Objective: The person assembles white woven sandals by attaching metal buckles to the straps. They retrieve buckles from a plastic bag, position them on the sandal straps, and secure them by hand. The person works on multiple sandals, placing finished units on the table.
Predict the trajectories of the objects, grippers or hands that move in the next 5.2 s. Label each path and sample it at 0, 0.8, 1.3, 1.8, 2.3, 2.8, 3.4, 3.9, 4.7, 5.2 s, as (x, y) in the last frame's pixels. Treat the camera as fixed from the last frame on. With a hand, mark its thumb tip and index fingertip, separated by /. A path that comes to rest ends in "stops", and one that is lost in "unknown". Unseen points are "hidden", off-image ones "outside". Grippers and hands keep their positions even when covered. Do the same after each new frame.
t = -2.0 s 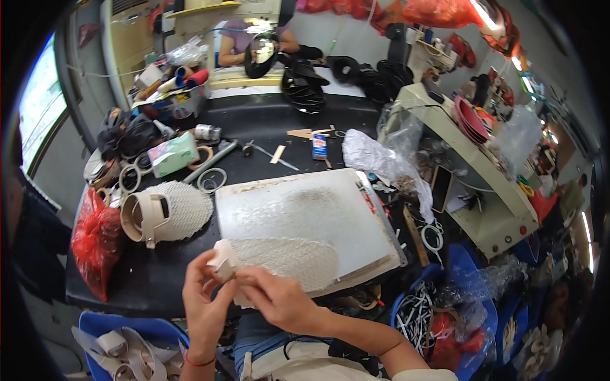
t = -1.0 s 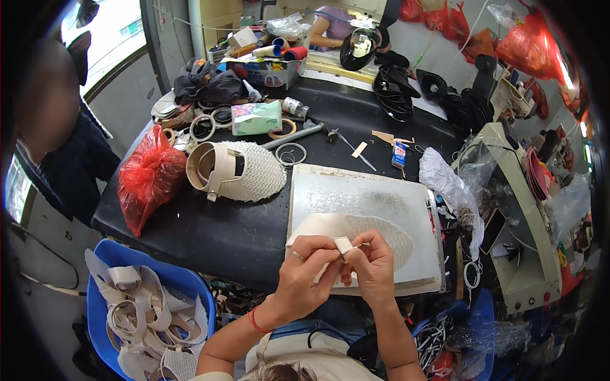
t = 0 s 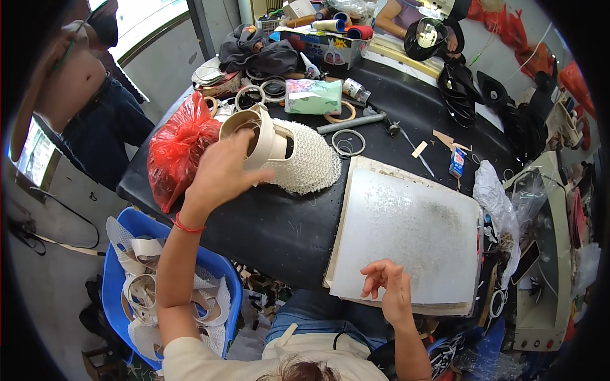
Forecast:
white woven sandal upper: (274, 149) (276, 135) (269, 142) stops
white woven sandal upper: hidden hidden (171, 280) (148, 252) (370, 251) (377, 250) (383, 255) (391, 269) (399, 262) (394, 261)
left hand: (264, 149)/(250, 137) (273, 145)/(256, 118) (187, 301)/(176, 296) (119, 294)/(124, 288) (326, 181)/(335, 186) (345, 274)/(340, 258) (353, 263)/(346, 257) (352, 272)/(359, 263) (361, 271)/(368, 261) (361, 270)/(370, 255)
right hand: (400, 265)/(364, 274) (382, 252)/(363, 262) (371, 254)/(366, 263) (311, 297)/(315, 282) (367, 289)/(383, 262) (384, 296)/(377, 285) (390, 290)/(404, 276) (388, 292)/(387, 284) (392, 269)/(392, 269) (389, 267)/(386, 271)

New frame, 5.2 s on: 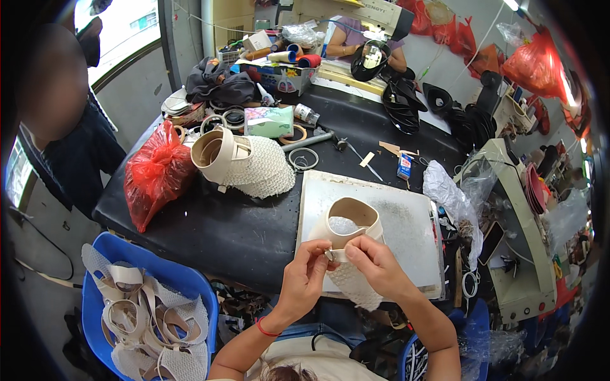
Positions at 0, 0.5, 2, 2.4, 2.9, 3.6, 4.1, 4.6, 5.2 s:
white woven sandal upper: (351, 246) (351, 244) (358, 231) (348, 233) (340, 236) (354, 234) (342, 243) (337, 215) (343, 210)
left hand: (323, 256)/(329, 243) (322, 254)/(331, 243) (350, 258)/(355, 237) (359, 250)/(362, 239) (351, 259)/(353, 249) (332, 264)/(335, 240) (327, 248)/(327, 230) (353, 242)/(363, 223) (357, 235)/(364, 222)
right hand: (347, 251)/(346, 257) (345, 253)/(343, 256) (367, 257)/(371, 234) (376, 247)/(378, 243) (379, 239)/(369, 242) (334, 266)/(332, 249) (338, 246)/(346, 241) (369, 245)/(369, 234) (378, 235)/(377, 224)

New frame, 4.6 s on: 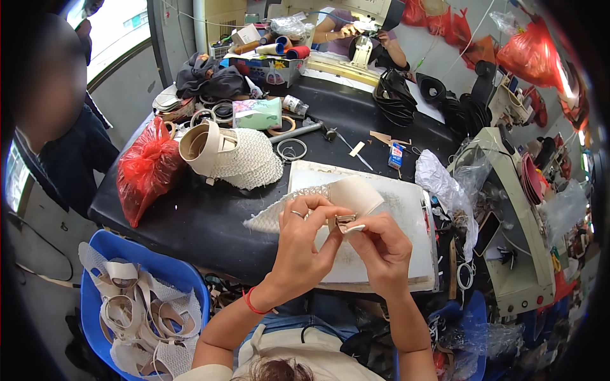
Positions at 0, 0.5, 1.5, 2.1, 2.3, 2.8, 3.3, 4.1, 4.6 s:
white woven sandal upper: (319, 205) (326, 199) (298, 218) (410, 190) (429, 189) (391, 197) (404, 198) stops
white woven sandal upper: hidden hidden hidden (146, 295) (157, 293) (298, 227) (327, 235) (355, 248) (350, 244)
left hand: (335, 232)/(345, 213) (339, 225)/(345, 211) (349, 246)/(348, 242) (156, 282)/(148, 282) (166, 282)/(153, 293) (346, 263)/(333, 225) (281, 203)/(288, 197) (351, 234)/(342, 218) (341, 228)/(345, 223)
right hand: (351, 234)/(350, 224) (360, 225)/(360, 213) (357, 222)/(366, 227) (432, 189)/(437, 179) (458, 197)/(467, 192) (372, 231)/(370, 201) (305, 250)/(299, 223) (362, 233)/(364, 216) (354, 251)/(354, 241)

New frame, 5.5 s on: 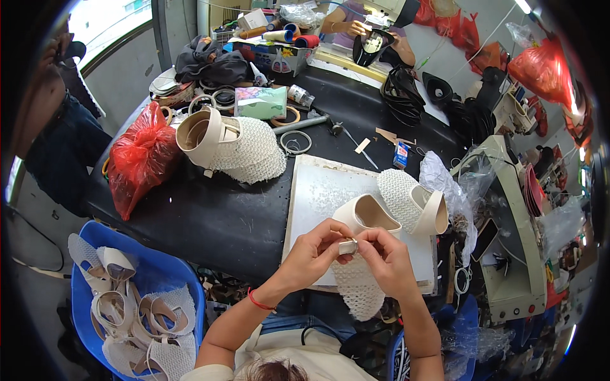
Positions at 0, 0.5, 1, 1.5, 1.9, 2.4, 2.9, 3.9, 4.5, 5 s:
white woven sandal upper: (362, 250) (357, 231) (349, 234) (349, 238) (347, 238) (344, 239) (354, 225) (347, 206) (320, 202) (319, 201)
left hand: (343, 242)/(352, 232) (359, 241)/(366, 226) (358, 239)/(362, 230) (357, 242)/(360, 234) (342, 245)/(347, 226) (332, 240)/(337, 222) (367, 230)/(368, 208) (370, 231)/(384, 212) (354, 230)/(354, 204) (355, 228)/(354, 200)
right hand: (362, 241)/(358, 239) (372, 244)/(374, 228) (382, 222)/(381, 224) (373, 232)/(374, 224) (361, 250)/(360, 226) (346, 231)/(360, 222) (378, 238)/(384, 231) (401, 235)/(391, 228) (372, 226)/(368, 214) (371, 227)/(368, 214)

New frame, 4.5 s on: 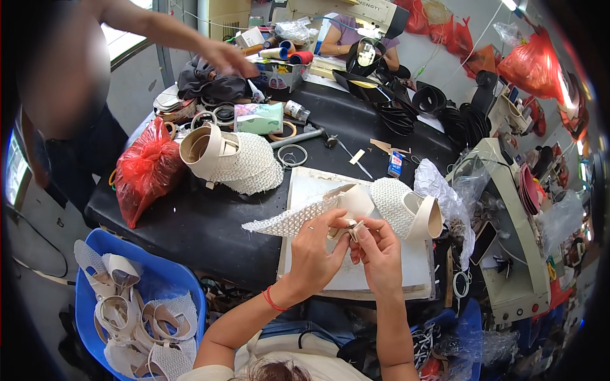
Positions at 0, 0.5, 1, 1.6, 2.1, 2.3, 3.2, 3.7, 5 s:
white woven sandal upper: (315, 211) (313, 211) (313, 207) (308, 227) (350, 216) (432, 199) (405, 210) stops
left hand: (344, 235)/(342, 210) (344, 233)/(341, 206) (347, 233)/(343, 206) (354, 255)/(356, 225) (395, 258)/(401, 226) (382, 217)/(406, 184) (316, 256)/(318, 240) (363, 339)/(373, 335) (354, 326)/(362, 323)
right hand: (361, 231)/(358, 220) (360, 232)/(358, 219) (364, 227)/(357, 219) (373, 223)/(369, 231) (402, 250)/(416, 225) (469, 227)/(476, 213) (412, 355)/(412, 357) (394, 359)/(398, 355) outside

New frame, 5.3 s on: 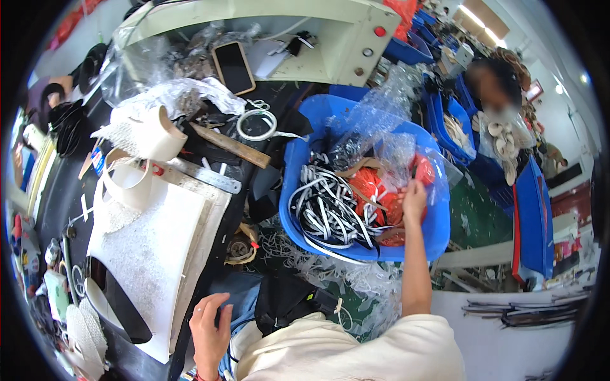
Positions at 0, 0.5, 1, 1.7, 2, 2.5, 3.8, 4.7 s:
glossy black shoe upper: (116, 300) (116, 300) (116, 300) (116, 300) (116, 300) (116, 300) (309, 226) (315, 225)
small black strip: hidden (217, 285) (226, 276) (247, 252) (233, 256) (291, 239) hidden hidden
left hand: (228, 307)/(226, 298) (218, 304)/(216, 286) (226, 282)/(230, 280) (225, 272)/(228, 270) (224, 270)/(227, 267) (163, 334)/(139, 330) (213, 256)/(210, 263) (193, 285)/(201, 295)
right hand: (412, 180)/(407, 179) (231, 279)/(215, 279) (230, 274)/(225, 268) (285, 224)/(283, 214) (250, 250)/(239, 241) (294, 249)/(288, 245) (300, 237)/(325, 228) (306, 256)/(330, 247)

